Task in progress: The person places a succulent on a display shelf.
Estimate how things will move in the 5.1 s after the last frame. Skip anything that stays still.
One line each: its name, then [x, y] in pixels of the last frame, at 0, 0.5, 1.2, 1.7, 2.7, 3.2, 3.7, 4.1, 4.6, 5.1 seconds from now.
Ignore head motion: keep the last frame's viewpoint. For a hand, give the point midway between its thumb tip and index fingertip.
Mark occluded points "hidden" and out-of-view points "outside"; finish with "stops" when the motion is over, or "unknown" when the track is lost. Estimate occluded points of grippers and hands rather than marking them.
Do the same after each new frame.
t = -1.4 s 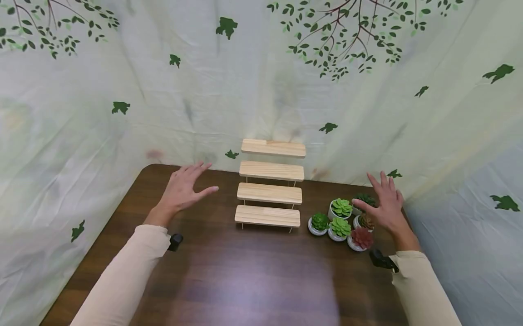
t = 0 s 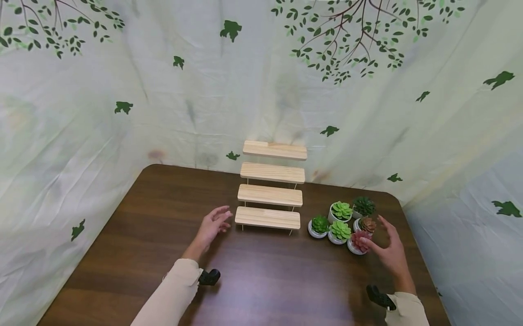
pink-red succulent in white pot: [360, 242] [360, 242] [361, 243] [361, 242] [362, 243] [366, 241] [368, 231] [355, 222] [331, 211] [305, 207]
left hand: [222, 210] [226, 217] [229, 220] stops
right hand: [364, 226] [363, 237] [353, 243] [351, 241] [352, 242] [356, 239] [356, 230] [343, 221] [320, 211] [295, 207]

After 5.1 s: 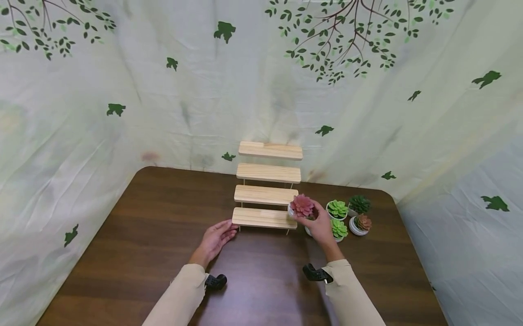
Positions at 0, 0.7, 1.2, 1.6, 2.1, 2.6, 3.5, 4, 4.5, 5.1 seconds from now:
pink-red succulent in white pot: [302, 206] [272, 208] [256, 211] [249, 213] [245, 211] stops
right hand: [291, 207] [263, 209] [246, 213] [240, 214] [237, 212] [235, 212] [304, 208] [334, 220] [332, 230] [327, 231]

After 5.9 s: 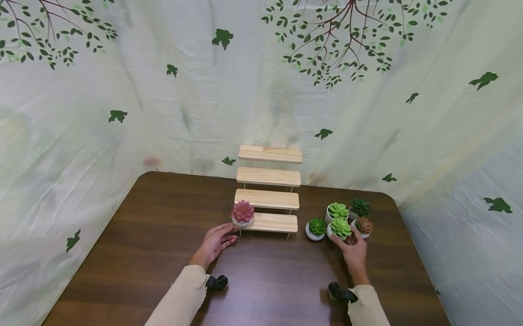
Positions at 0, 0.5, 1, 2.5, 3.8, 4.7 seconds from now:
light green succulent in white pot: [340, 229] [336, 215] [314, 208] [268, 215] stops
right hand: [331, 230] [328, 217] [305, 208] [262, 217] [271, 217] [308, 218]

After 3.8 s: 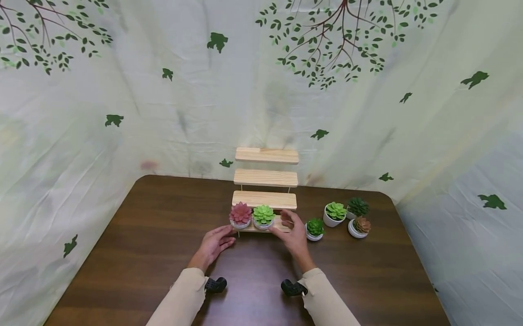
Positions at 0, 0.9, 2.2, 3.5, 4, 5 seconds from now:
deep green succulent in round white pot: [314, 229] [314, 229] [314, 229] [312, 224] [307, 221] [289, 220]
right hand: [268, 218] [305, 219] [307, 230] [305, 226] [299, 224] [282, 222]

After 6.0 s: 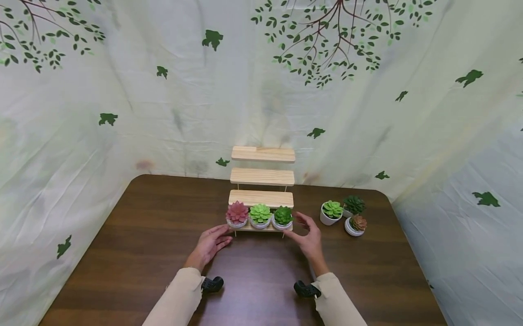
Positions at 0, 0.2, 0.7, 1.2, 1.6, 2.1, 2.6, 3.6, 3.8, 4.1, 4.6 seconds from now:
brown succulent in white pot: [356, 225] [356, 225] [356, 225] [356, 225] [356, 225] [355, 225] [355, 225] [352, 221] [349, 219] [340, 213] [320, 203]
right hand: [283, 221] [293, 221] [322, 217] [346, 216] [351, 221] [348, 225] [348, 225] [346, 220] [341, 218] [332, 213] [312, 203]

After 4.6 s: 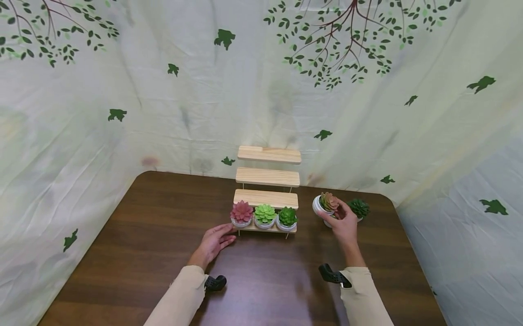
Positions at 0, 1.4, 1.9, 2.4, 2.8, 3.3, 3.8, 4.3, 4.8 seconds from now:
brown succulent in white pot: [326, 205] [267, 191] [251, 189] [245, 190] stops
right hand: [318, 204] [259, 191] [244, 189] [237, 191] [236, 191] [237, 192] [264, 187] [294, 185] [322, 193]

